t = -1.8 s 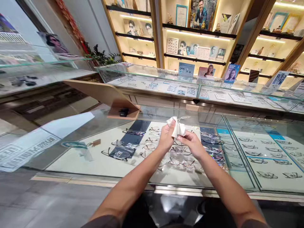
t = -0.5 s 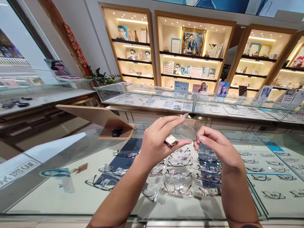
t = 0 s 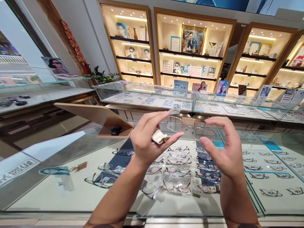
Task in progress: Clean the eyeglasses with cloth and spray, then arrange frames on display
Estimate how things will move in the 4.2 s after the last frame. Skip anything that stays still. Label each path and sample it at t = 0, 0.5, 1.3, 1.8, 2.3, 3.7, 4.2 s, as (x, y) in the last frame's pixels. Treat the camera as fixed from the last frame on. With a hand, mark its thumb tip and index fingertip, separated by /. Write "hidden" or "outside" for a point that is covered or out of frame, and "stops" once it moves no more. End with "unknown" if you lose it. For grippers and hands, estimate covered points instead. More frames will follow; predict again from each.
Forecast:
white cleaning cloth: (160, 137) (153, 133) (154, 132) (153, 128) (149, 128) (151, 132) (152, 128)
thin silver-framed eyeglasses: (191, 127) (184, 122) (185, 120) (187, 119) (185, 117) (184, 119) (186, 117)
left hand: (184, 132)/(172, 112) (179, 127)/(164, 115) (178, 127)/(167, 112) (177, 123)/(167, 110) (174, 122)/(161, 110) (176, 124)/(163, 109) (175, 120)/(165, 109)
right hand: (201, 135)/(205, 125) (198, 129)/(204, 119) (200, 126)/(205, 116) (202, 126)/(208, 115) (203, 126)/(205, 114) (203, 125)/(204, 114) (203, 126)/(206, 116)

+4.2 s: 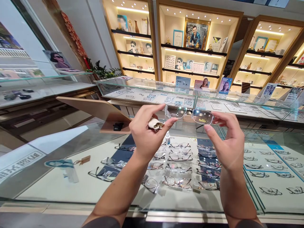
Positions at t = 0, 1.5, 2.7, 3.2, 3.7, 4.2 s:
right hand: (206, 124)/(209, 114) (207, 123)/(212, 111) (215, 119)/(213, 109) (215, 118)/(212, 114) (217, 119)/(213, 117) (215, 117)/(214, 117)

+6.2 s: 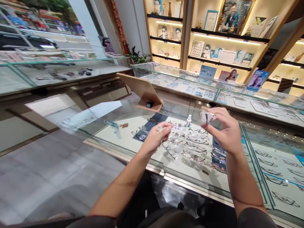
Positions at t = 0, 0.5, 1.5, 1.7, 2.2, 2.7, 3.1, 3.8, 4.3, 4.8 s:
white cleaning cloth: (160, 129) (117, 124) (122, 123) (121, 123) (115, 123) (187, 117) (188, 124) (190, 127) (190, 126) (186, 122)
thin silver-framed eyeglasses: (208, 118) (158, 122) hidden hidden (151, 128) stops
black round-framed eyeglasses: (153, 121) (153, 121) hidden hidden (182, 117) (207, 122) (201, 126) (201, 130) (205, 130) (206, 130)
left hand: (172, 127)/(171, 128) (123, 120)/(123, 124) (127, 120)/(125, 126) (127, 120)/(125, 126) (122, 118)/(122, 121) (196, 117)/(193, 119) (199, 126)/(197, 128) (202, 131)/(196, 132) (200, 129)/(197, 131) (191, 121)/(191, 122)
right hand: (200, 123)/(203, 124) (155, 124)/(161, 124) (162, 120)/(160, 119) (162, 119)/(160, 118) (185, 118)/(183, 119) (209, 125)/(205, 124) (204, 132)/(198, 128) (201, 130)/(201, 131) (205, 130)/(206, 133) (206, 131)/(209, 134)

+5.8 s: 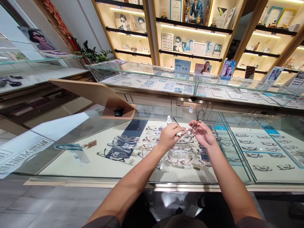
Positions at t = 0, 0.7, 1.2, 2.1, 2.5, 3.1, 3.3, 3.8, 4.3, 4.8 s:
white cleaning cloth: (180, 133) (163, 117) (161, 119) (171, 115) (176, 125) (173, 133) (174, 134) hidden hidden hidden
black round-framed eyeglasses: (196, 124) (204, 119) (201, 119) (195, 121) (192, 124) (183, 130) (181, 132) (188, 127) (191, 124) (197, 121)
small spray bottle: (169, 121) (169, 121) (169, 122) (169, 120) (168, 128) (173, 131) (175, 131) (180, 135) (179, 132) (171, 114)
left hand: (186, 131)/(186, 130) (165, 118)/(165, 113) (172, 123)/(168, 118) (171, 120)/(172, 114) (170, 129)/(168, 131) (177, 122)/(173, 138) (180, 124)/(174, 139) (184, 129)/(177, 144) (181, 125)/(178, 137) (172, 117)/(170, 115)
right hand: (198, 124)/(198, 125) (203, 121)/(205, 121) (199, 122)/(201, 120) (196, 122)/(196, 123) (192, 124)/(193, 126) (181, 132)/(184, 134) (179, 134)/(183, 135) (188, 126)/(189, 130) (191, 124)/(193, 126) (196, 120)/(197, 121)

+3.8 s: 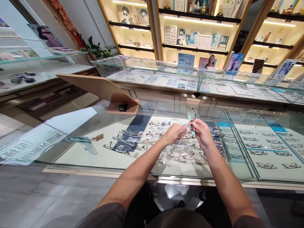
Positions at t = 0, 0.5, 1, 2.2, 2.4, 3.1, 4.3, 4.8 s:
white cleaning cloth: hidden hidden hidden (158, 103) (172, 102) (186, 98) (191, 107) (193, 107)
black round-framed eyeglasses: (191, 122) (194, 119) (200, 116) (198, 116) (198, 112) (201, 95) (198, 92) (199, 91)
small spray bottle: (183, 130) (182, 127) (174, 110) (175, 113) stops
left hand: (187, 125)/(180, 139) (184, 120)/(181, 133) (175, 113)/(174, 111) (157, 102)/(155, 95) (171, 100)/(167, 97) (186, 90)/(178, 97) (195, 100)/(193, 113) (204, 108)/(197, 111)
right hand: (191, 122)/(192, 125) (194, 119)/(196, 122) (199, 115)/(200, 117) (197, 117)/(199, 118) (198, 112)/(199, 113) (200, 94)/(199, 98) stops

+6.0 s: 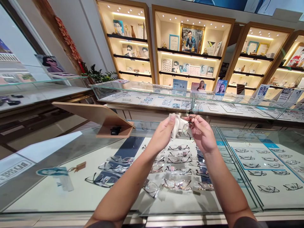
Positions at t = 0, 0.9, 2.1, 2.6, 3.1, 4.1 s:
white cleaning cloth: (178, 125) (173, 124) (173, 125) (157, 116) (172, 132) (161, 128)
black round-framed eyeglasses: (189, 120) (180, 130) (179, 133) (191, 127) (193, 128) (187, 119)
left hand: (177, 113)/(181, 126) (186, 129)/(179, 123) (174, 113)/(175, 128) (167, 111)/(162, 121) (188, 133)/(183, 113) (181, 123)/(169, 110)
right hand: (193, 120)/(191, 121) (179, 131)/(181, 134) (177, 134)/(179, 135) (191, 125)/(191, 127) (193, 126)/(195, 132) (195, 128)/(201, 115)

